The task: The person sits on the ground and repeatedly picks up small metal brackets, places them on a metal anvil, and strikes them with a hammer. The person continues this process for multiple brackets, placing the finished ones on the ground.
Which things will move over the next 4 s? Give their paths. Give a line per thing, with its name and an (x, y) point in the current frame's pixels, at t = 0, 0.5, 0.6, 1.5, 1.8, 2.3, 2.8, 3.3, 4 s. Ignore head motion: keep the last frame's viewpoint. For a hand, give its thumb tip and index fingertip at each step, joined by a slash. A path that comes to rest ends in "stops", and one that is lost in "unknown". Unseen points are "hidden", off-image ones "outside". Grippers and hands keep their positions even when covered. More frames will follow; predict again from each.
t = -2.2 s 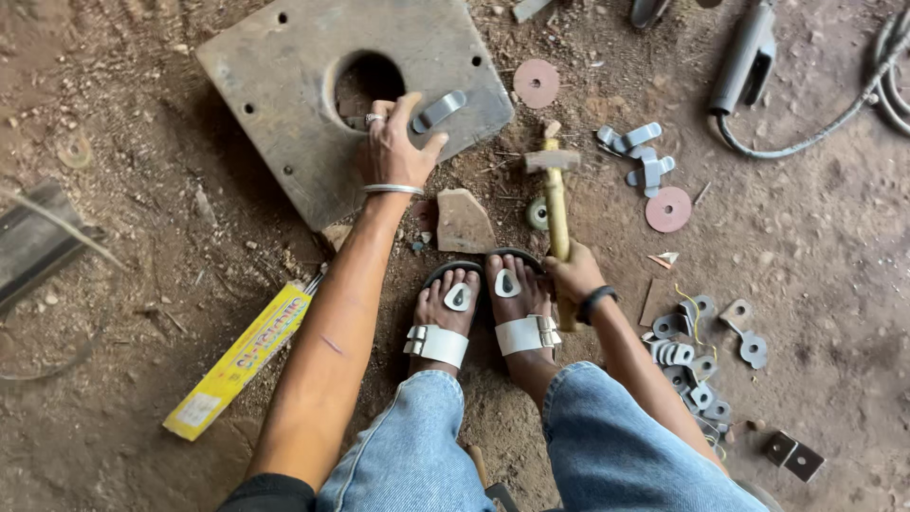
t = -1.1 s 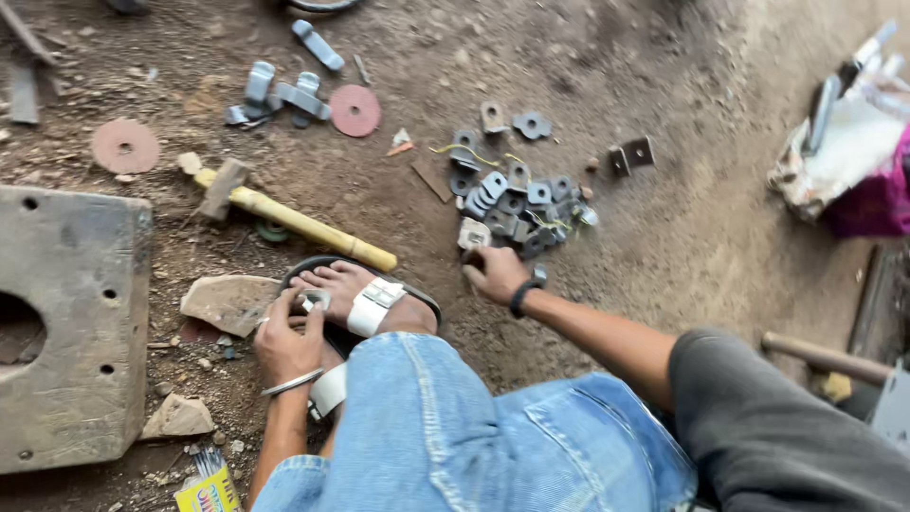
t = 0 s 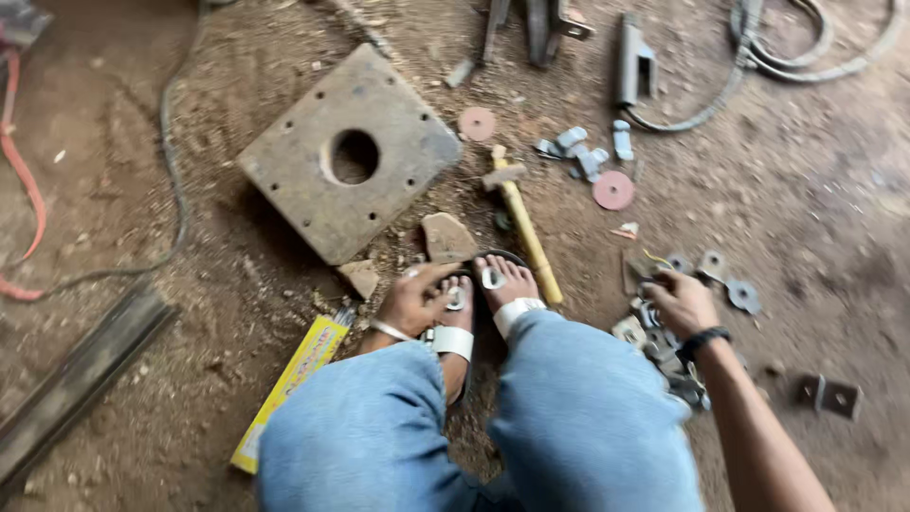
hammer with yellow wooden handle: (523, 228) (516, 232) (516, 230) (456, 180) (458, 187) (471, 192) (473, 179) (455, 171) (496, 224)
bent silver metal bracket: (650, 289) (430, 175) (418, 176) (428, 191) (423, 194) (437, 180) (419, 191) (424, 191) (401, 188)
left hand: (456, 295)/(456, 266) (424, 181)/(409, 173) (411, 175)/(394, 160) (397, 189)/(369, 182) (397, 191)/(371, 185) (410, 170)/(409, 169) (388, 189)/(370, 196) (389, 192)/(368, 197) (392, 187)/(375, 173)
right hand: (651, 287)/(652, 284) (504, 215)/(523, 199) (512, 240)/(535, 219) (476, 217)/(469, 197) (482, 217)/(477, 207) (488, 227)/(491, 217) (494, 219)/(492, 213) (478, 214)/(474, 207) (505, 257)/(503, 254)

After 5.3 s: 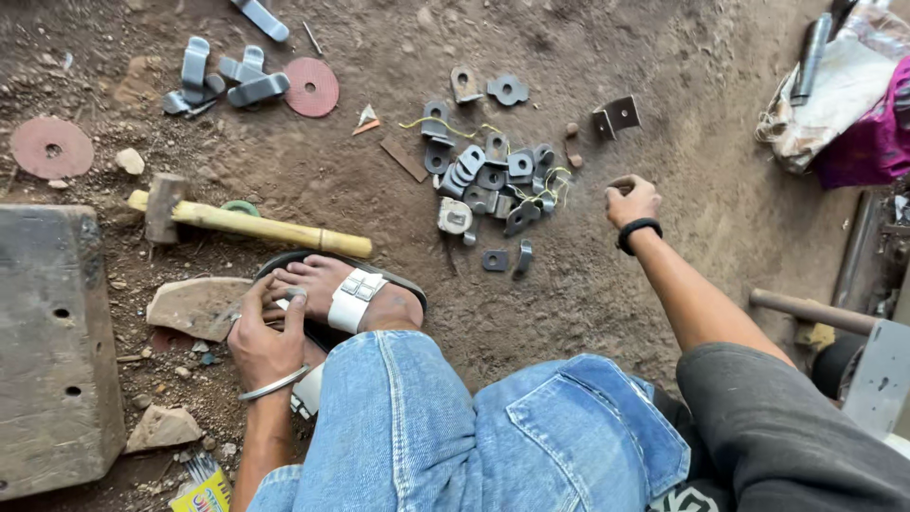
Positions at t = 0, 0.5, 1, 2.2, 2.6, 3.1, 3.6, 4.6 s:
hammer with yellow wooden handle: (249, 225) (249, 225) (249, 225) (249, 225) (261, 229) (103, 233) (132, 201) (137, 199)
bent rusty metal bracket: hidden (569, 180) (634, 195) (54, 302) (7, 289) (16, 278) (23, 276) (46, 282)
thin yellow wire: (483, 131) (483, 131) (566, 206) (416, 283) stops
left hand: (303, 295)/(272, 276) (302, 298)/(272, 279) (302, 302)/(273, 284) (52, 343)/(58, 328) (19, 323)/(51, 337) (9, 305)/(23, 322) (8, 311)/(10, 318) (26, 310)/(41, 329)
right hand: (602, 188)/(605, 184) (566, 188)/(574, 172) (636, 217)/(629, 210) (323, 264)/(314, 232) (301, 267)/(303, 255) (164, 273)/(146, 261) (218, 253)/(213, 242) (227, 266)/(210, 252)

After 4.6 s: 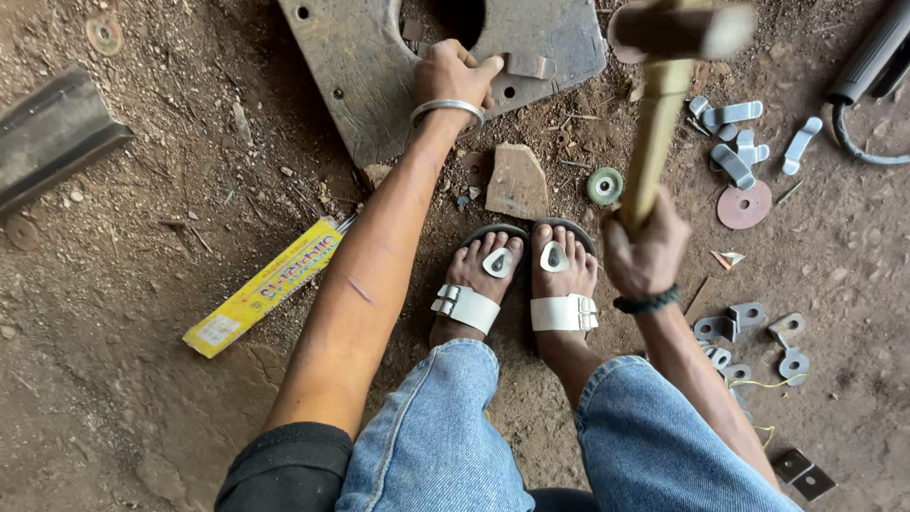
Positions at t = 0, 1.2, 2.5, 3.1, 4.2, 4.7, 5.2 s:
hammer with yellow wooden handle: (655, 121) (602, 186) (603, 95) (590, 156) (762, 134) (604, 76) (644, 125)
bent rusty metal bracket: (525, 65) (523, 67) (502, 23) (519, 59) (484, 26) (490, 40) (493, 31)
left hand: (494, 59)/(478, 74) (513, 87)/(506, 60) (472, 9)/(455, 6) (501, 80)/(485, 58) (460, 15)/(451, 24) (469, 25)/(456, 31) (471, 25)/(457, 29)
right hand: (620, 207)/(630, 191) (582, 255)/(587, 252) (584, 176)/(590, 168) (579, 230)/(587, 212) (636, 162)/(655, 157) (582, 176)/(591, 159) (572, 161)/(574, 147)

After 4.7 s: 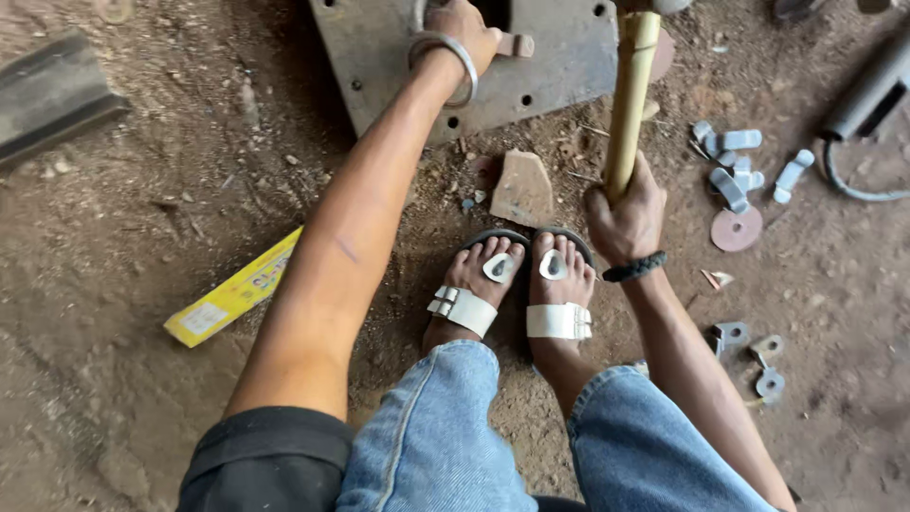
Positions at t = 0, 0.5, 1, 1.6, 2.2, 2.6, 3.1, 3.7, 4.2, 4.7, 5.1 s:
hammer with yellow wooden handle: (628, 92) (668, 143) (579, 90) (596, 155) (611, 133) (599, 108) (590, 158) (629, 132) (613, 128) (594, 163) (595, 150)
bent rusty metal bracket: (513, 46) (518, 38) (519, 19) (522, 55) (538, 49) (532, 53) (532, 45) (521, 68) (533, 51) (522, 66) (525, 67)
left hand: (495, 28)/(479, 33) (495, 29)/(480, 31) (489, 17)/(486, 22) (511, 84)/(496, 46) (524, 65)/(514, 54) (517, 59)/(506, 56) (535, 10)/(529, 20) (484, 55)/(477, 65) (506, 49)/(492, 57) (500, 79)/(493, 40) (513, 75)/(510, 50)
right hand: (598, 188)/(609, 172) (593, 172)/(597, 157) (595, 167)/(596, 149) (577, 235)/(582, 228) (594, 222)/(602, 208) (592, 193)/(594, 178) (578, 234)/(583, 211) (604, 222)/(614, 212) (586, 225)/(589, 205) (576, 242)/(586, 225) (587, 237)/(596, 223)

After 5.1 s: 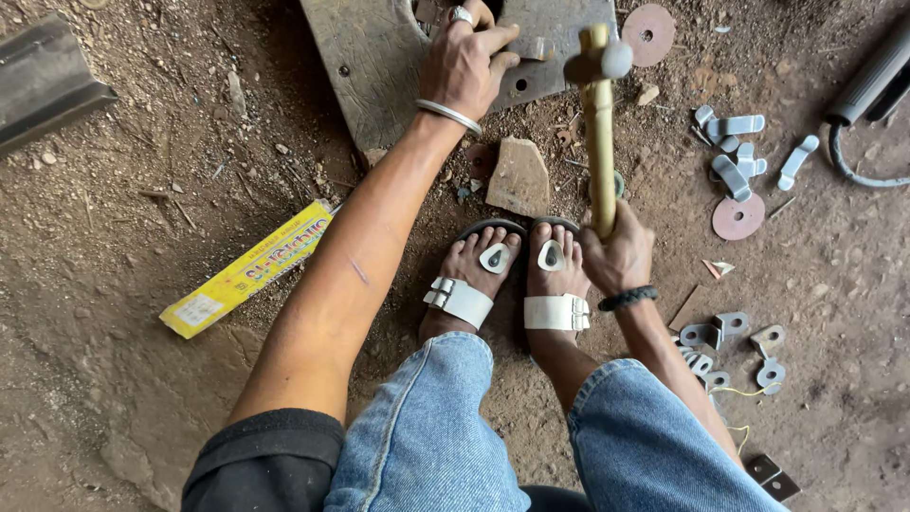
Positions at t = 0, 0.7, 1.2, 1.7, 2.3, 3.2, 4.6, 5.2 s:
hammer with yellow wooden handle: (600, 135) (606, 96) (597, 131) (617, 152) (617, 152) (617, 152) (774, 207) (605, 82)
bent rusty metal bracket: (529, 48) (535, 44) (510, 51) (601, 86) (728, 135) stops
bent silver metal bracket: hidden hidden hidden hidden hidden (762, 423) (537, 48) (536, 36)
left hand: (513, 59)/(509, 32) (512, 49)/(512, 32) (508, 61)/(502, 37) (556, 207)/(567, 184) (548, 234)/(555, 210) (570, 264)/(578, 245) (524, 84)/(506, 35) (519, 74)/(506, 34)
right hand: (591, 226)/(601, 212) (595, 192)/(602, 183) (569, 216)/(575, 208) (574, 229)/(596, 185) (709, 337)/(730, 330) (752, 421)/(756, 415) (668, 201)/(686, 161) (598, 145)/(599, 146)

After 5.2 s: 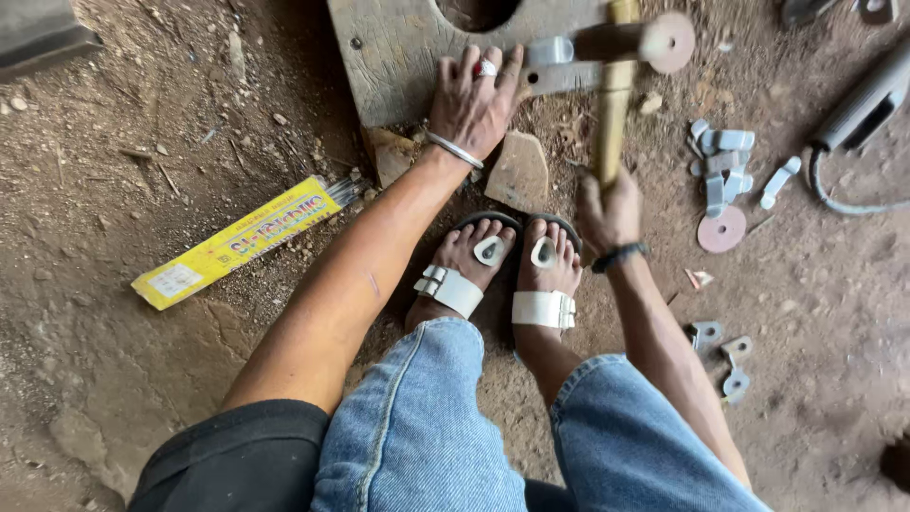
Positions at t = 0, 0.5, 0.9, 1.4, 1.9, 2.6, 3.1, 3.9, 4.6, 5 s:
hammer with yellow wooden handle: (613, 107) (621, 124) (620, 123) (615, 126) (615, 130) (803, 179) (629, 135) (641, 108) (640, 193) (682, 231)
bent silver metal bracket: (547, 53) (571, 49) (540, 115) (555, 112) (566, 57) (559, 47) (573, 35) (565, 30) (684, 81) (790, 174)
left hand: (527, 88)/(517, 47) (565, 52)/(555, 44) (539, 116)/(530, 109) (547, 115)/(539, 106) (547, 57)/(544, 59) (532, 45)/(507, 30) (536, 40)/(510, 7) (529, 35)/outside (681, 123)/(704, 73) (652, 207)/(669, 173)
right hand: (601, 170)/(602, 170) (594, 179)/(606, 185) (591, 181)/(602, 183) (589, 186)/(602, 185) (589, 190)/(599, 185) (676, 201)/(670, 186) (601, 189)/(602, 193) (603, 178)/(607, 180) (590, 257)/(621, 243) (696, 414)/(703, 413)

